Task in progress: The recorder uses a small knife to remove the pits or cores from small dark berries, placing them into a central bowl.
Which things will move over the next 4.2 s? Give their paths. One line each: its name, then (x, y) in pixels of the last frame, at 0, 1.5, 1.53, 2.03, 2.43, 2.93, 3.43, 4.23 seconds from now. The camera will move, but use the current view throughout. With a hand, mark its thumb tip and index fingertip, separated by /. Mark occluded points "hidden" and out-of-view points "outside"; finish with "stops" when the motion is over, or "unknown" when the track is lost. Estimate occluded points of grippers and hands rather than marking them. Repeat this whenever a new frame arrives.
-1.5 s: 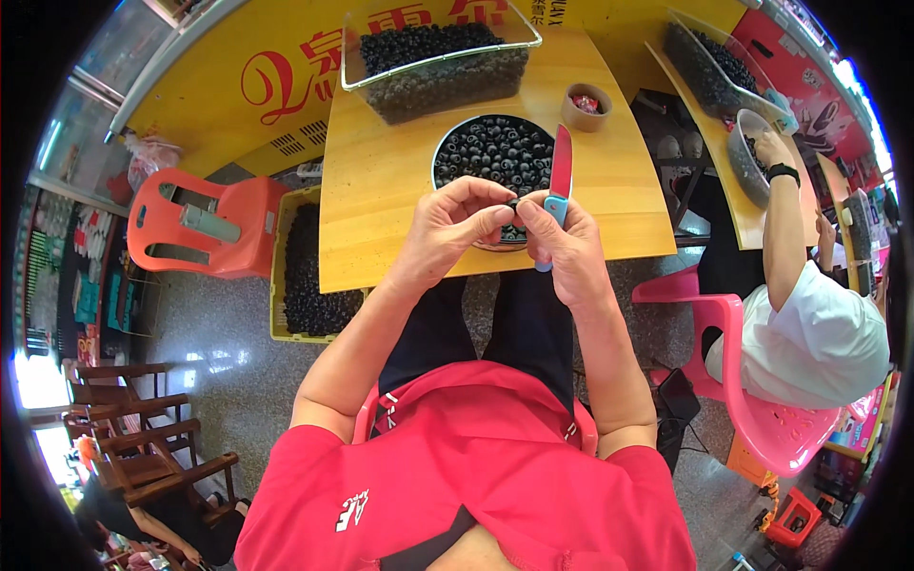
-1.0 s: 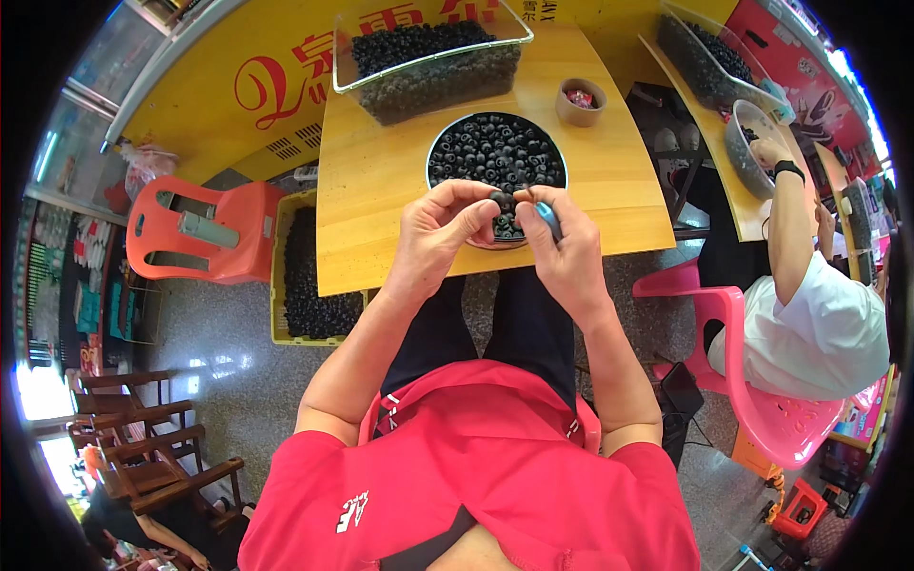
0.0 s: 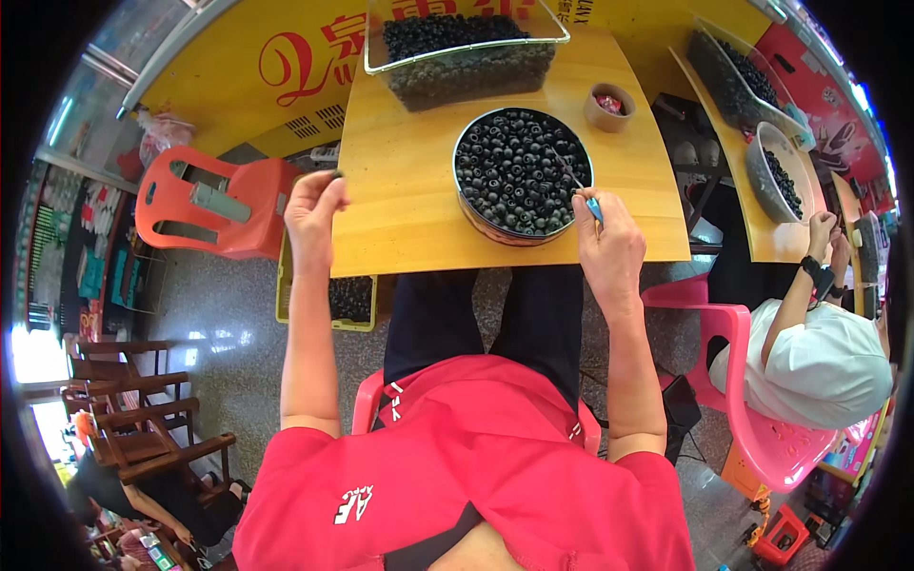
small knife with blue handle: (587, 198) (576, 201) (575, 201) (576, 190) (575, 193) (578, 197) (577, 198) (543, 212)
small dark berry: hidden hidden hidden (534, 182) (535, 191) (536, 199) (535, 204) (529, 201)
left hand: (340, 185)/(336, 178) (506, 196)/(503, 185) (507, 197)/(504, 184) (520, 190)/(525, 176) (525, 205)/(529, 185) (530, 210)/(533, 194) (528, 211)/(535, 201) (518, 207)/(524, 197)
right hand: (580, 200)/(587, 197) (568, 206)/(573, 200) (567, 206)/(571, 199) (561, 196)/(557, 193) (549, 198)/(542, 190) (546, 200)/(541, 198) (545, 199)/(543, 201) (543, 219)/(550, 204)

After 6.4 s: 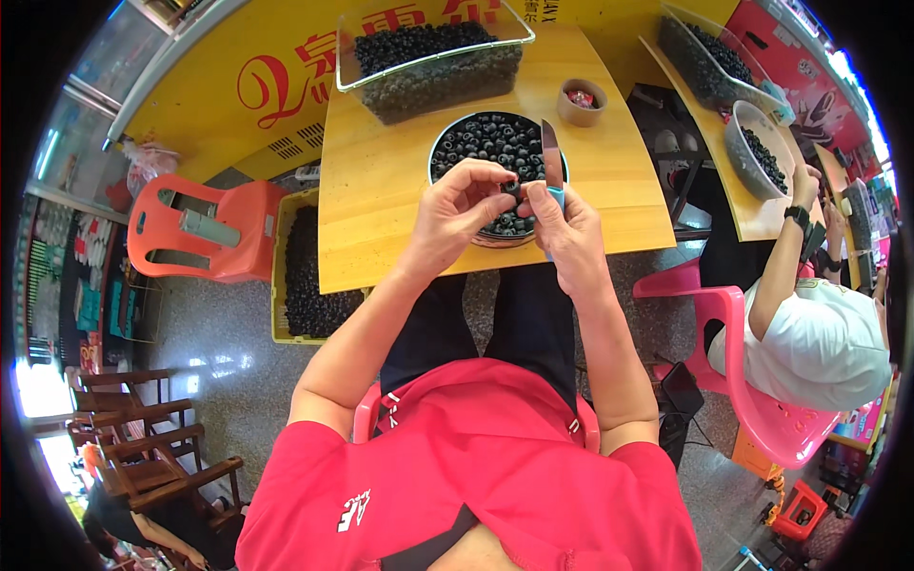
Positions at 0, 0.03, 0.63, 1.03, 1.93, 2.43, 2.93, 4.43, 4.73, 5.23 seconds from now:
small dark berry: (511, 187) (512, 188) (512, 196) (508, 202) (500, 210) (498, 218) (352, 217) hidden hidden hidden
left hand: (509, 197)/(509, 174) (508, 198)/(508, 176) (509, 209)/(513, 195) (502, 213)/(507, 196) (493, 219)/(500, 206) (492, 226)/(501, 214) (344, 229)/(342, 217) (498, 202)/(500, 185) (501, 210)/(506, 196) (505, 214)/(508, 207)
right hand: (536, 190)/(527, 192) (533, 190)/(522, 193) (523, 194)/(519, 195) (526, 196)/(518, 199) (524, 204)/(516, 206) (508, 214)/(505, 207) (527, 217)/(522, 206) (516, 194)/(513, 196) stops

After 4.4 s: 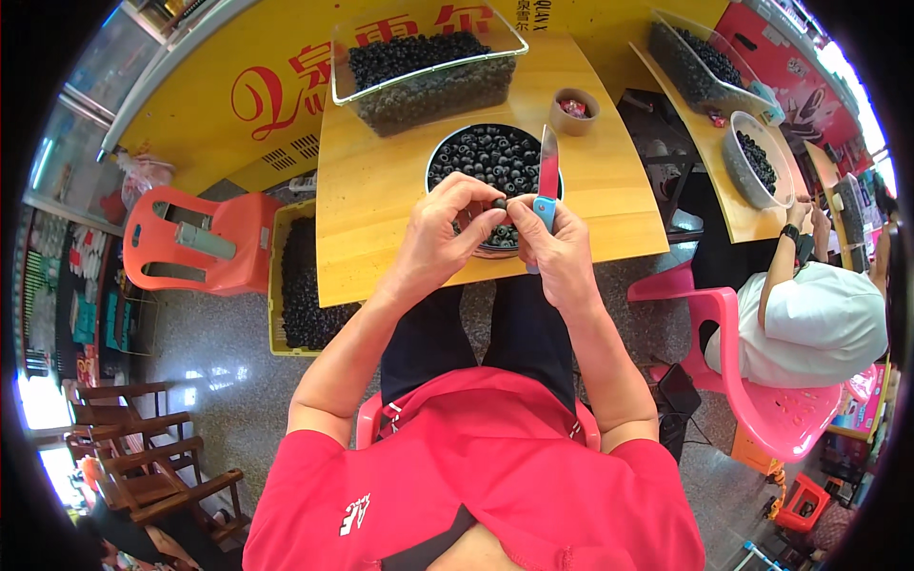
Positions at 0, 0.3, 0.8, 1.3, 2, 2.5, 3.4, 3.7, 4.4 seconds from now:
small knife with blue handle: (546, 200) (546, 198) (544, 200) (547, 203) (521, 225) (546, 213) (584, 201) (589, 199) (576, 203)
small dark berry: (500, 204) (504, 212) (507, 219) (505, 222) (501, 216) (502, 225) (320, 199) hidden hidden
left hand: (497, 214)/(499, 197) (500, 222)/(504, 208) (505, 226)/(507, 218) (499, 228)/(503, 220) (497, 221)/(500, 211) (495, 229)/(499, 219) (323, 210)/(318, 201) (295, 250)/(283, 242) (468, 247)/(459, 227)
right hand: (515, 206)/(512, 208) (515, 206)/(514, 200) (521, 209)/(512, 203) (522, 210)/(512, 208) (524, 233)/(530, 221) (537, 219)/(542, 208) (562, 203)/(552, 210) (572, 200)/(564, 206) (559, 203)/(550, 209)

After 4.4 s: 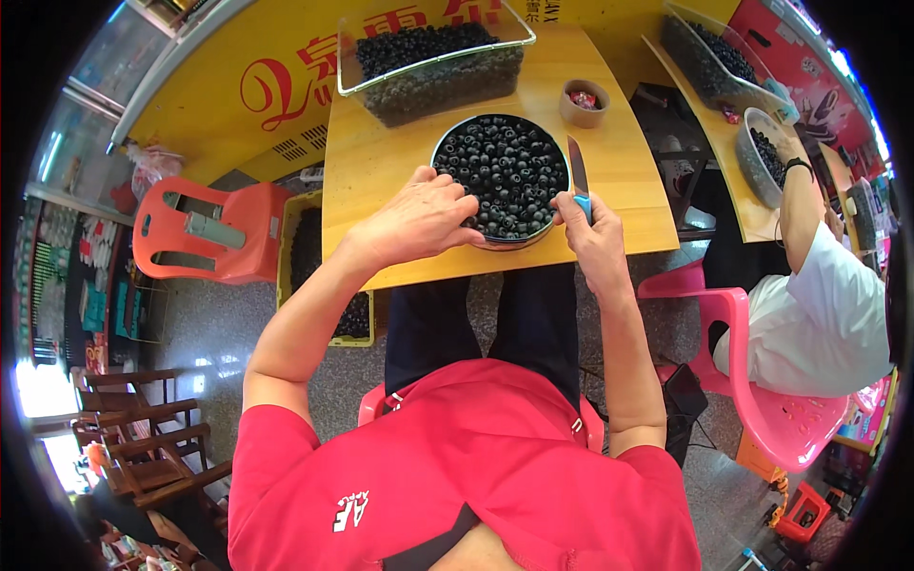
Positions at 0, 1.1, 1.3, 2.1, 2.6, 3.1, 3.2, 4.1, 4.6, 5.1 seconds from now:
small knife with blue handle: (581, 196) (554, 209) (554, 211) (552, 197) (553, 188) (544, 188) (546, 188) (517, 206) (526, 198) (524, 191)
small dark berry: hidden hidden hidden (507, 203) (509, 200) (502, 201) (502, 202) (493, 191) (494, 201) (466, 206)
left hand: (471, 239)/(462, 219) (482, 240)/(487, 225) (490, 234)/(493, 223) (501, 213)/(511, 196) (505, 212)/(508, 202) (496, 210)/(504, 200) (496, 210)/(504, 202) (487, 198)/(491, 192) (485, 211)/(493, 199) (454, 217)/(456, 200)
right hand: (563, 195)/(555, 201) (537, 216)/(531, 220) (535, 218)/(529, 222) (519, 202)/(514, 197) (523, 196)/(518, 194) (518, 198)/(512, 191) (518, 199)/(512, 192) (521, 213)/(526, 203) (497, 205)/(499, 209) (503, 195)/(499, 203)

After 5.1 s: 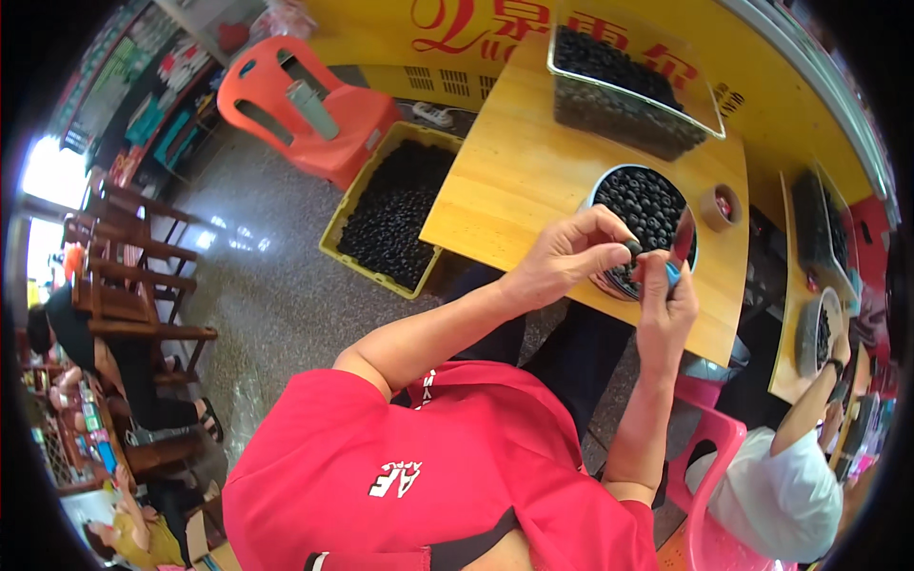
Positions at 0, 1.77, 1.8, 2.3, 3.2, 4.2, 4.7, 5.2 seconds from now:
small knife with blue handle: (676, 264) (684, 274) (684, 274) (681, 274) (672, 285) (663, 268) (680, 273) (660, 269)
small dark berry: hidden (651, 262) (652, 261) (651, 267) (647, 254) (643, 261) (644, 265) (627, 262)
left hand: (616, 249)/(625, 236) (644, 267)/(651, 256) (644, 266)/(651, 255) (648, 276)/(652, 265) (643, 256)/(644, 249) (639, 262)/(642, 256) (633, 271)/(644, 260) (620, 272)/(628, 256)
right hand: (660, 257)/(648, 259) (662, 264)/(660, 252) (663, 264)/(663, 252) (665, 268)/(660, 254) (665, 277)/(666, 269) (662, 281)/(669, 274) (663, 267)/(651, 269) (640, 265)/(628, 268)

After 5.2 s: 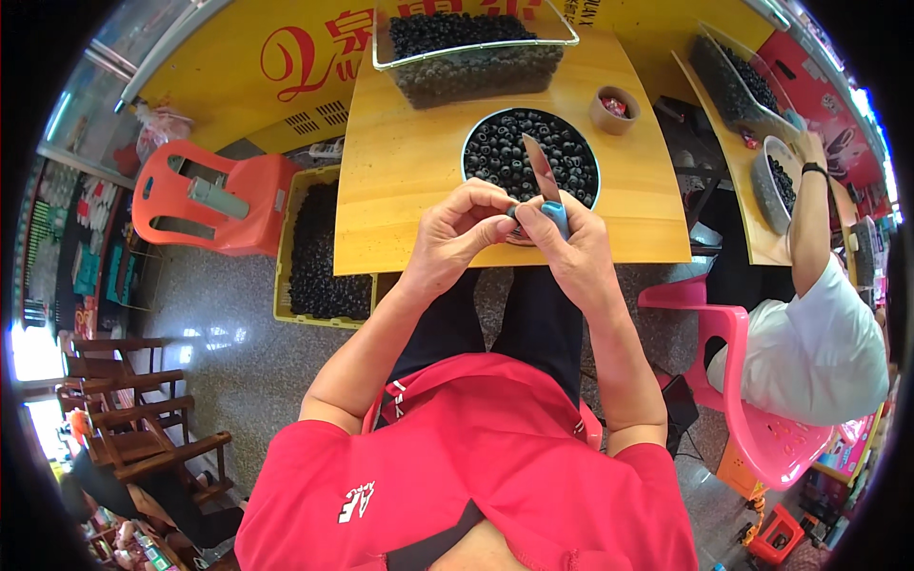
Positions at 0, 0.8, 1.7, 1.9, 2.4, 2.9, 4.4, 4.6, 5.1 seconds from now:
small knife with blue handle: (551, 201) (595, 195) (620, 205) (597, 201) (584, 194) (581, 197) (559, 206) (598, 192) (544, 213)
small dark berry: (513, 211) (405, 169) hidden hidden hidden hidden hidden hidden hidden
small dark berry: hidden hidden hidden (541, 192) (542, 198) (537, 208) (509, 216) (361, 178) (380, 187)
left hand: (509, 224)/(511, 206) (401, 181)/(400, 167) (524, 215)/(515, 203) (532, 201)/(537, 188) (537, 212)/(540, 186) (535, 220)/(536, 209) (489, 222)/(495, 207) (361, 190)/(358, 179) (373, 199)/(372, 184)
right hand: (526, 208)/(521, 215) (571, 199)/(561, 206) (604, 202)/(594, 205) (576, 201)/(568, 204) (563, 197)/(554, 185) (556, 201)/(551, 202) (540, 209)/(528, 216) (575, 196)/(563, 201) (531, 215)/(530, 210)

